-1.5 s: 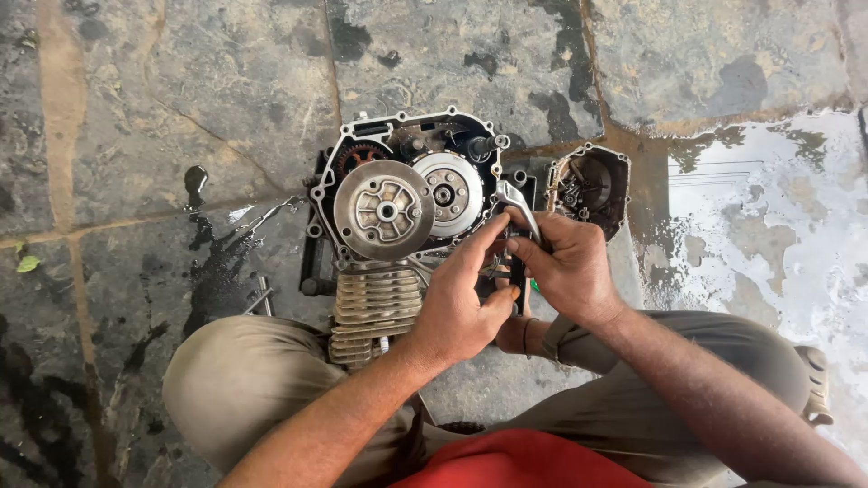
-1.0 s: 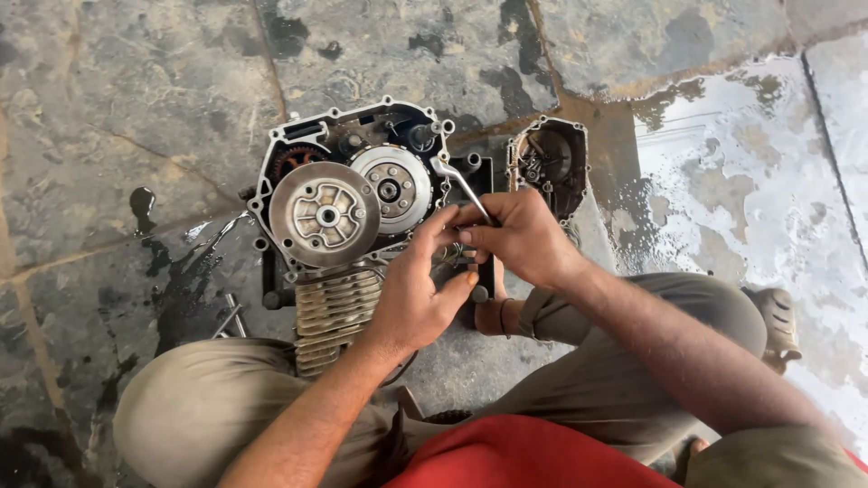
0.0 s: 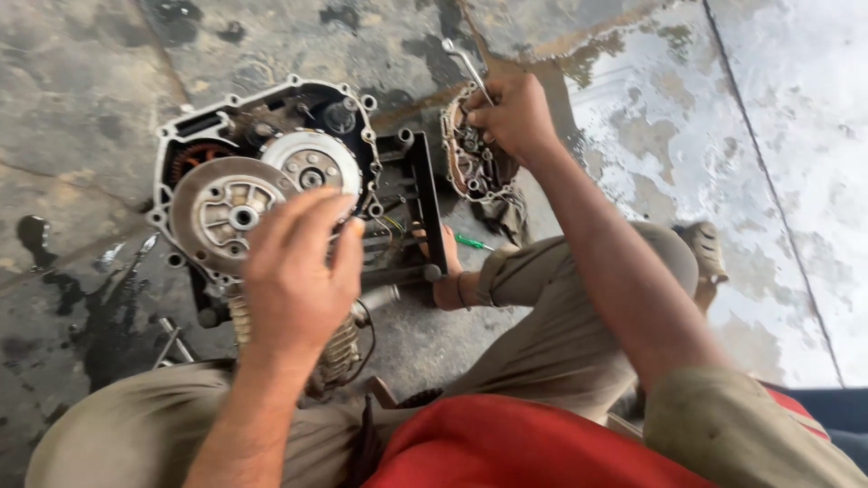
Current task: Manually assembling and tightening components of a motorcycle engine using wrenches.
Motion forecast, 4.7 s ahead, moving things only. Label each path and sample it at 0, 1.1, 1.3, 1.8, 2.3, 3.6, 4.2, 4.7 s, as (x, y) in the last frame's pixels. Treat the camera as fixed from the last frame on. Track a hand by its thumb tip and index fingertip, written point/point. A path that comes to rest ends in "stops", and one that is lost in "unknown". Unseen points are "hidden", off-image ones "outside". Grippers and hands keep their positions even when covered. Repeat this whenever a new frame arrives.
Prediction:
silver offset ring wrench: (476, 77) hidden hidden (534, 27) (492, 25) (475, 46) (472, 60) (458, 69)
left hand: (358, 223)/(345, 199) (290, 236)/(280, 191) (304, 228)/(293, 193) (277, 221)/(266, 204) unknown

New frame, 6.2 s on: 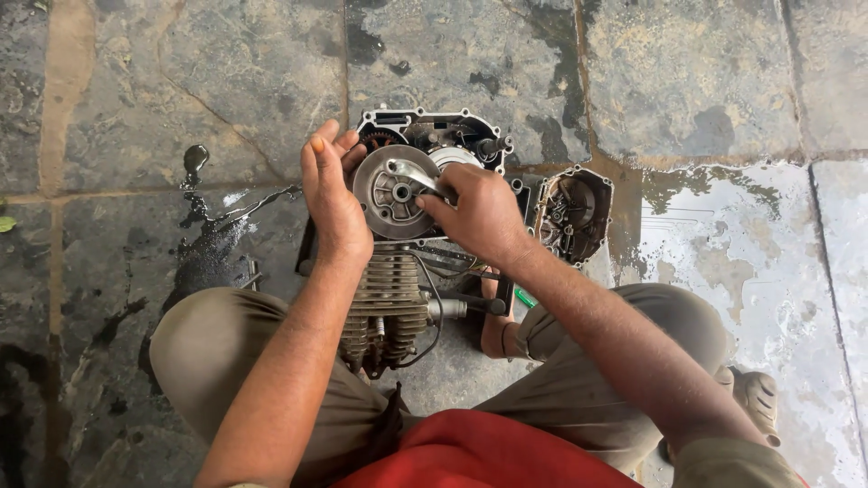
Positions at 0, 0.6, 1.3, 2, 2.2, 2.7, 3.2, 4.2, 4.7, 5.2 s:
silver offset ring wrench: (429, 183) (411, 197) (410, 187) (412, 182) (416, 183) (412, 181) (407, 188) (531, 165) (525, 168) (519, 171)
left hand: (315, 142)/(333, 122) (313, 145)/(334, 120) (326, 146)/(335, 119) (335, 151)/(336, 123) (335, 151)/(335, 124) (347, 154)/(337, 125) (350, 157)/(332, 127) (476, 201)/(479, 192) (522, 151)/(529, 144) (483, 199)/(484, 152)
right hand: (424, 204)/(441, 185) (428, 205)/(433, 188) (425, 202)/(437, 191) (428, 202)/(424, 182) (419, 209)/(423, 179) (422, 199)/(430, 190) (425, 197)/(435, 188) (493, 197)/(495, 194) (508, 159)/(509, 163) (505, 210)/(507, 182)

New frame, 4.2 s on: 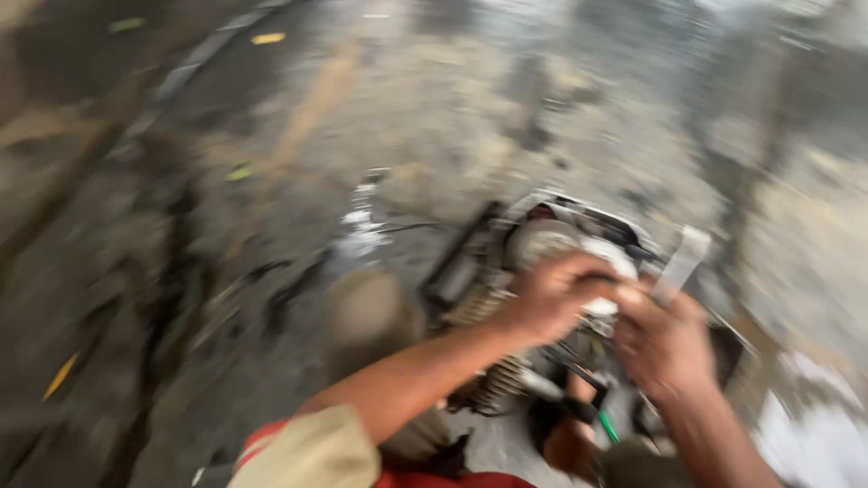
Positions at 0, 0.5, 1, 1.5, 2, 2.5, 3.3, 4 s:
silver offset ring wrench: (674, 275) (667, 276) (660, 278) (620, 275) (714, 333) (781, 317) (811, 220) (769, 216)
left hand: (613, 288)/(617, 281) (663, 264)/(671, 261) (621, 287)/(631, 251) (600, 266)/(596, 229) (566, 222)/(550, 203) (544, 218)/(537, 199) (564, 273)/(571, 236) (551, 250)/(558, 250)
right hand: (627, 291)/(629, 290) (644, 269)/(644, 273) (636, 307)/(644, 284) (619, 270)/(631, 257) (713, 349)/(714, 354) (758, 335)/(759, 327) (800, 237)/(793, 234) (760, 237)/(762, 229)

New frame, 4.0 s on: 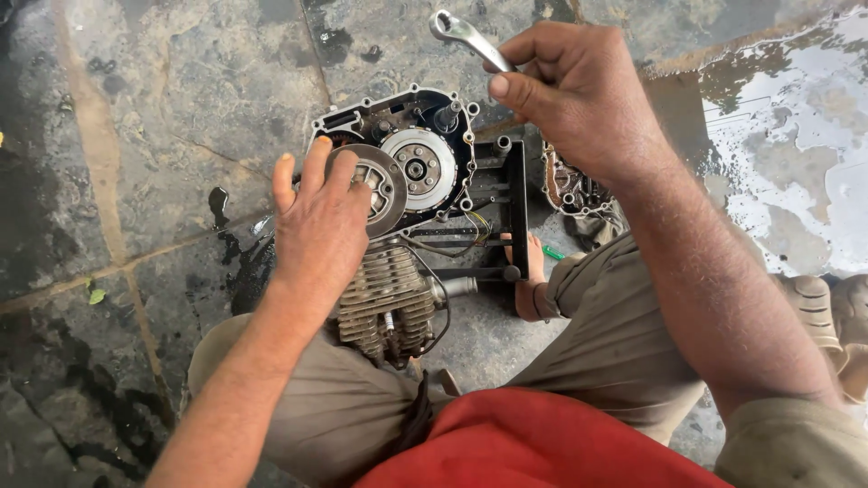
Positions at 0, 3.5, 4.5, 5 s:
silver offset ring wrench: (488, 52) hidden (467, 156) (471, 156)
round ribbed metal cover plate: (366, 190) (366, 190) (384, 202) (385, 205)
left hand: (350, 206)/(358, 201) (478, 198)/(463, 117) (380, 221)/(385, 200) (372, 219)/(379, 215)
right hand: (491, 83)/(496, 67) (688, 82)/(688, 65) (478, 167)/(472, 155) (478, 175)/(473, 153)

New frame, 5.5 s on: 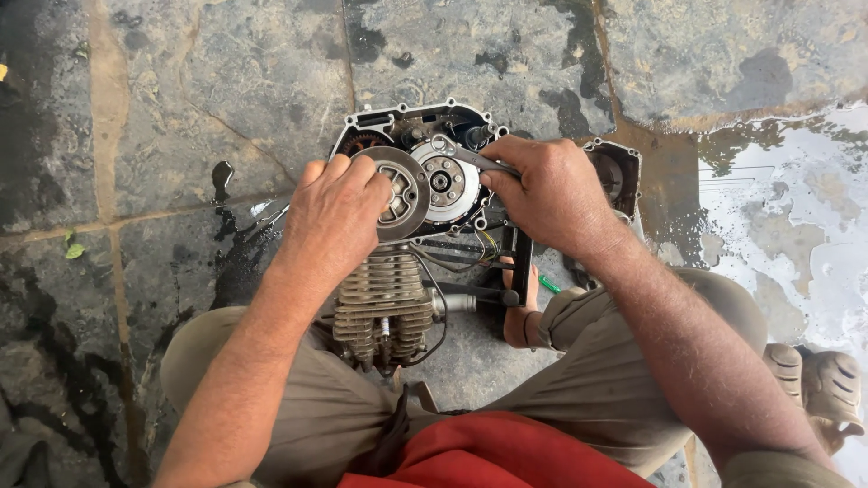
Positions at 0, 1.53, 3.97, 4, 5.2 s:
silver offset ring wrench: (476, 160) (466, 186) (700, 47) (696, 46) (536, 132)
round ribbed metal cover plate: (387, 194) (408, 199) hidden hidden (311, 164)
left hand: (375, 200)/(379, 199) (426, 245)/(382, 146) (488, 157)/(488, 187) (489, 153)/(491, 184) (259, 157)/(312, 133)
right hand: (485, 178)/(484, 159) (476, 202)/(478, 181) (698, 73)/(713, 51) (698, 73)/(713, 51) (549, 155)/(550, 133)

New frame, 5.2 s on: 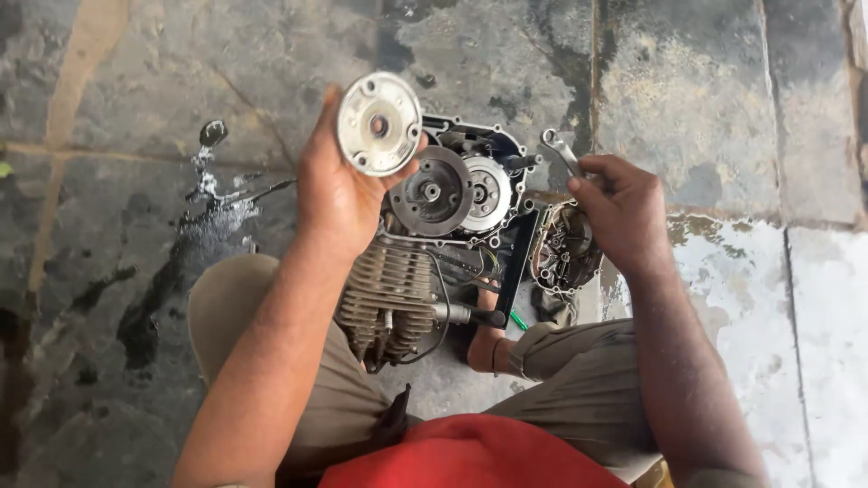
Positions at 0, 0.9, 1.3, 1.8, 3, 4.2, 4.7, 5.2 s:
silver offset ring wrench: (568, 160) (557, 166) (635, 155) (600, 227) (595, 188) (488, 236) (488, 242) (523, 256)
round ribbed metal cover plate: (378, 125) (495, 208) (583, 174) hidden hidden (578, 225) stops
left hand: (334, 101)/(386, 96) (496, 211)/(491, 195) (519, 234)/(502, 184) (502, 194)/(473, 138) (349, 100)/(326, 77) (403, 109)/(362, 75) (391, 100)/(340, 65) (128, 325)/(128, 326)
right hand: (576, 182)/(578, 164) (547, 187)/(534, 181) (604, 173)/(603, 185) (597, 240)/(603, 241) (612, 166)/(606, 169) (488, 227)/(490, 229) (485, 224)/(497, 231) (606, 181)/(602, 192)

